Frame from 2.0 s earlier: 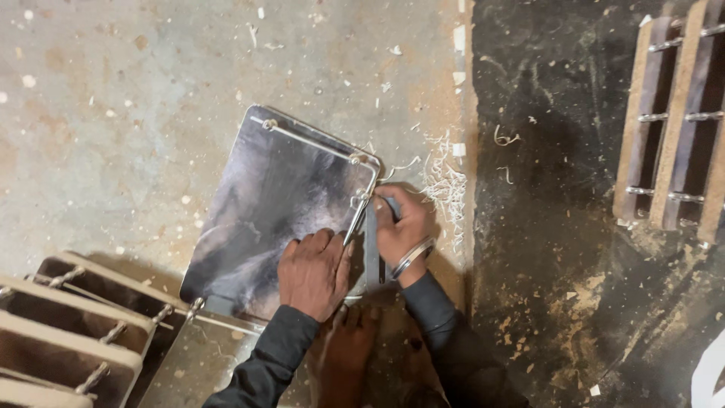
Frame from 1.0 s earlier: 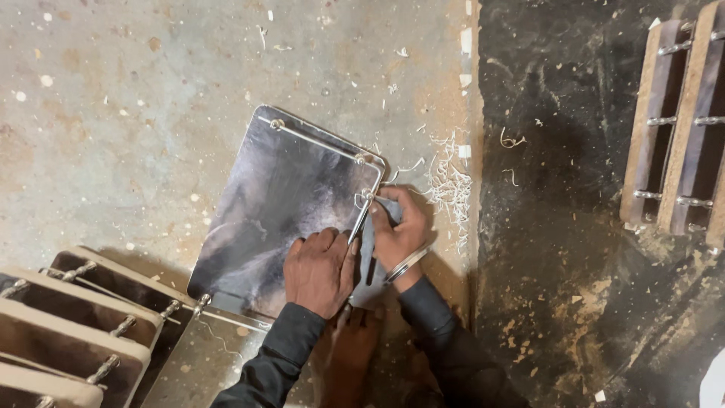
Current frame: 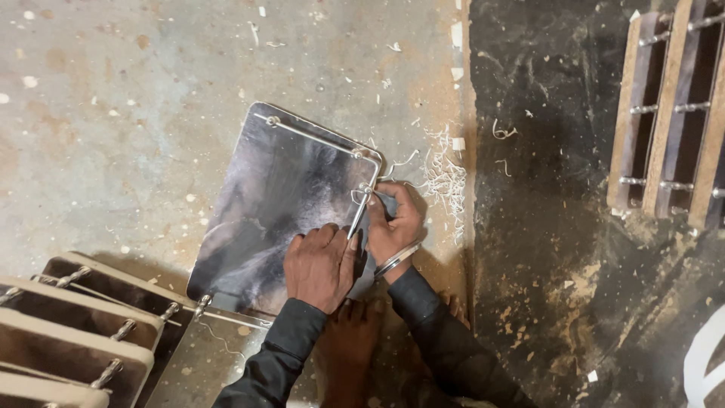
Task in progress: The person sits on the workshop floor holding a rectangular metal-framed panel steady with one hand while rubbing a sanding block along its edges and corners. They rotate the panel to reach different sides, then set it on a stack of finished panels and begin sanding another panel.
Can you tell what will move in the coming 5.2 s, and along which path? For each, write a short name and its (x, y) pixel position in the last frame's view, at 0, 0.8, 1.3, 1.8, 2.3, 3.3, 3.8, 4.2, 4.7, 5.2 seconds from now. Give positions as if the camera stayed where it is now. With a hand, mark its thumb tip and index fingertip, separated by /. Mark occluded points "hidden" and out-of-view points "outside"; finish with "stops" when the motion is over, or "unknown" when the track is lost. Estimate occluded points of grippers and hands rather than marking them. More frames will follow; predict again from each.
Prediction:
dark marbled panel with metal rail: (285, 213) (284, 213) (283, 213) (271, 227) (269, 230) (269, 238) stops
flat gray sanding tool: (372, 240) (374, 230) (387, 230) (404, 235) (398, 257) (408, 240) (407, 242) (482, 168) (396, 211) (397, 191)
left hand: (354, 239)/(346, 243) (353, 241)/(345, 242) (354, 242)/(346, 243) (341, 271)/(337, 265) (370, 241)/(354, 224) (374, 262)/(363, 241) (380, 262)/(372, 229) (383, 265)/(368, 232) (379, 264)/(374, 238) (375, 265)/(372, 241)
right hand: (373, 199)/(376, 190) (379, 183)/(382, 174) (376, 191)/(380, 177) (388, 206)/(384, 183) (394, 225)/(394, 211) (397, 223)/(393, 212) (400, 238)/(397, 207) (472, 170)/(498, 137) (388, 206)/(390, 195) (388, 189)/(390, 174)

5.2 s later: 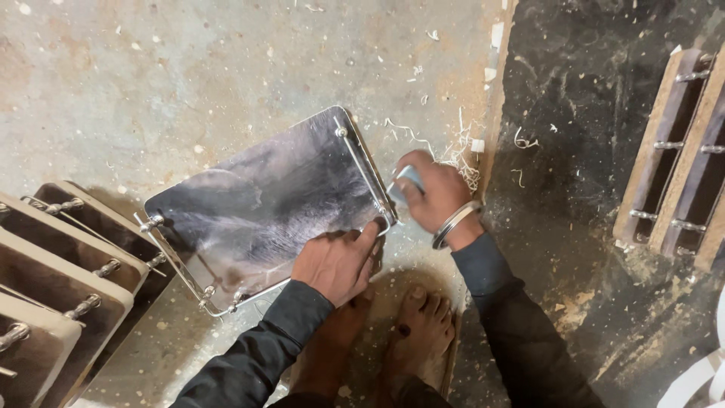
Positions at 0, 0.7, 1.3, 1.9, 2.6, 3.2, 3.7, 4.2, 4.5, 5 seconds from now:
dark marbled panel with metal rail: (268, 209) (271, 210) (271, 210) (317, 193) (326, 161) (337, 138) stops
flat gray sanding tool: (406, 184) (380, 159) (368, 131) (447, 207) (409, 245) (407, 249) (412, 240) (410, 198) (414, 178) (414, 163)
left hand: (371, 253)/(372, 229) (377, 258)/(372, 232) (378, 257)/(377, 225) (419, 245)/(422, 210) (306, 261)/(319, 236) (372, 246)/(382, 192) (368, 241)/(387, 193) (364, 232)/(378, 182) (366, 238)/(379, 185) (371, 240)/(380, 185)
right hand: (397, 180)/(402, 166) (370, 161)/(374, 149) (358, 132)/(361, 116) (434, 186)/(453, 157) (394, 203)/(391, 180) (397, 228)/(404, 219) (407, 206)/(414, 201) (401, 186)/(404, 179) (399, 167)/(403, 158) (399, 158)/(405, 142)

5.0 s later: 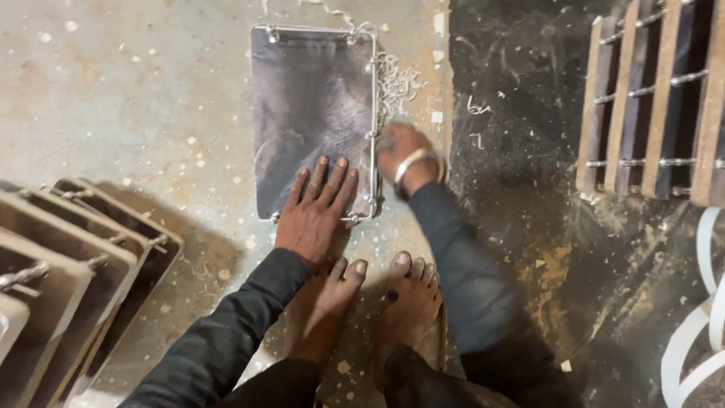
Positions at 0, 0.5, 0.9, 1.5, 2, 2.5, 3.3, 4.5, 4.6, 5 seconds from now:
dark marbled panel with metal rail: (315, 125) (313, 124) (309, 145) (316, 157) (316, 157) (313, 153) (299, 150) (284, 182) stops
flat gray sanding tool: (387, 145) (389, 145) (397, 186) (389, 173) (391, 168) (407, 177) (398, 189) (404, 164) (401, 159) (378, 135)
left hand: (354, 216)/(356, 163) (338, 222)/(368, 182) (334, 251)/(357, 219) (321, 265)/(344, 240) (319, 262)/(342, 239) (309, 245)/(305, 242) (350, 195)/(346, 182) (357, 221)/(347, 212) (358, 223)/(345, 215) (351, 225)/(347, 212)
right hand: (373, 141)/(377, 127) (369, 143)/(373, 127) (376, 159)/(380, 148) (380, 159)/(383, 152) (378, 150)/(379, 137) (391, 136)/(399, 123) (399, 182)/(397, 158) (387, 168)/(391, 154) (384, 163)/(389, 149) (360, 138)/(363, 122)

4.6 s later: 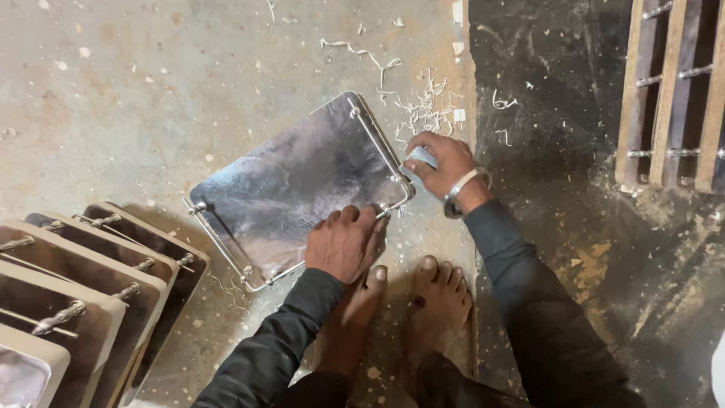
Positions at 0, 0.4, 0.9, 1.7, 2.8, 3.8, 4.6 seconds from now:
dark marbled panel with metal rail: (301, 190) (303, 190) (303, 190) (322, 173) stops
flat gray sanding tool: (421, 159) (396, 136) (382, 115) (425, 195) (394, 166) (369, 88) (369, 120)
left hand: (380, 228)/(366, 219) (373, 230)/(369, 217) (373, 230)/(370, 215) (353, 227)/(327, 200) (297, 170)/(241, 151) (295, 172)/(241, 146) (280, 170)/(245, 145)
right hand: (404, 164)/(408, 149) (378, 140)/(380, 123) (364, 117)/(368, 101) (413, 196)/(412, 181) (381, 155)/(392, 147) (346, 75)/(350, 67) (347, 98)/(354, 78)

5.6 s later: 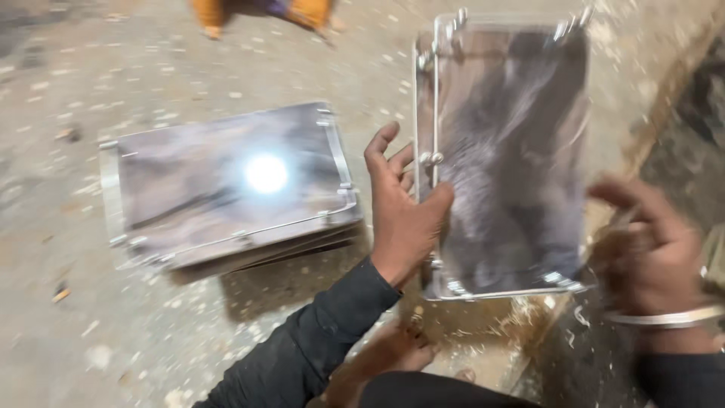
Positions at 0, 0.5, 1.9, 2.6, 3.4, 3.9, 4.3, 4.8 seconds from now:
dark marbled panel with metal rail: (506, 159) (297, 177) (274, 164) (237, 177) stops
flat gray sanding tool: (617, 249) (412, 83) (395, 142) (671, 256) (505, 386) outside outside outside
left hand: (442, 191)/(399, 134) (287, 242)/(253, 214) (291, 212)/(351, 225) (414, 284)/(429, 297) (441, 348)/(440, 353) (412, 311)/(409, 313) (418, 308)/(418, 310) (497, 347)/(495, 360)
right hand: (636, 226)/(611, 183) (352, 113)/(380, 51) (372, 152)/(382, 112) (626, 254)/(658, 218) (499, 361)/(509, 361) outside outside outside

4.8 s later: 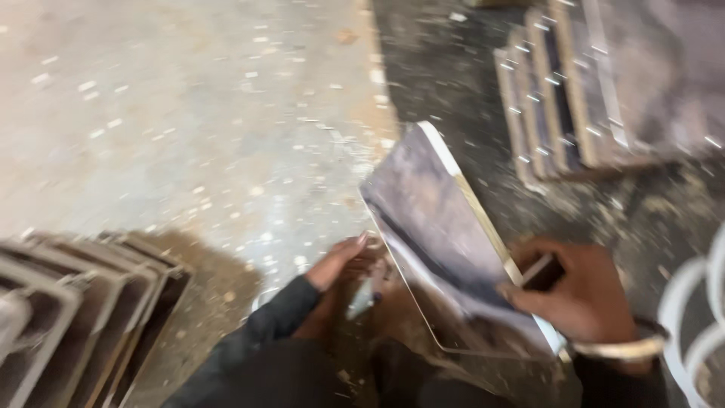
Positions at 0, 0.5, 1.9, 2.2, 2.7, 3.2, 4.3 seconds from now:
flat gray sanding tool: (539, 274) (382, 214) (345, 276) (344, 261) (345, 257) (345, 260) (343, 254)
light marbled panel without rail: (453, 249) (313, 185) (273, 209) stops
left hand: (371, 227)/(387, 232) (262, 143)/(265, 154) (295, 163)/(249, 128) (302, 168)/(252, 132) (304, 164)/(249, 124) stops
right hand: (497, 285)/(516, 265) (356, 227)/(373, 219) (334, 227)/(336, 230) (328, 214)/(335, 219) (325, 205)/(331, 216) (331, 197)/(340, 217) (322, 184)/(340, 208)

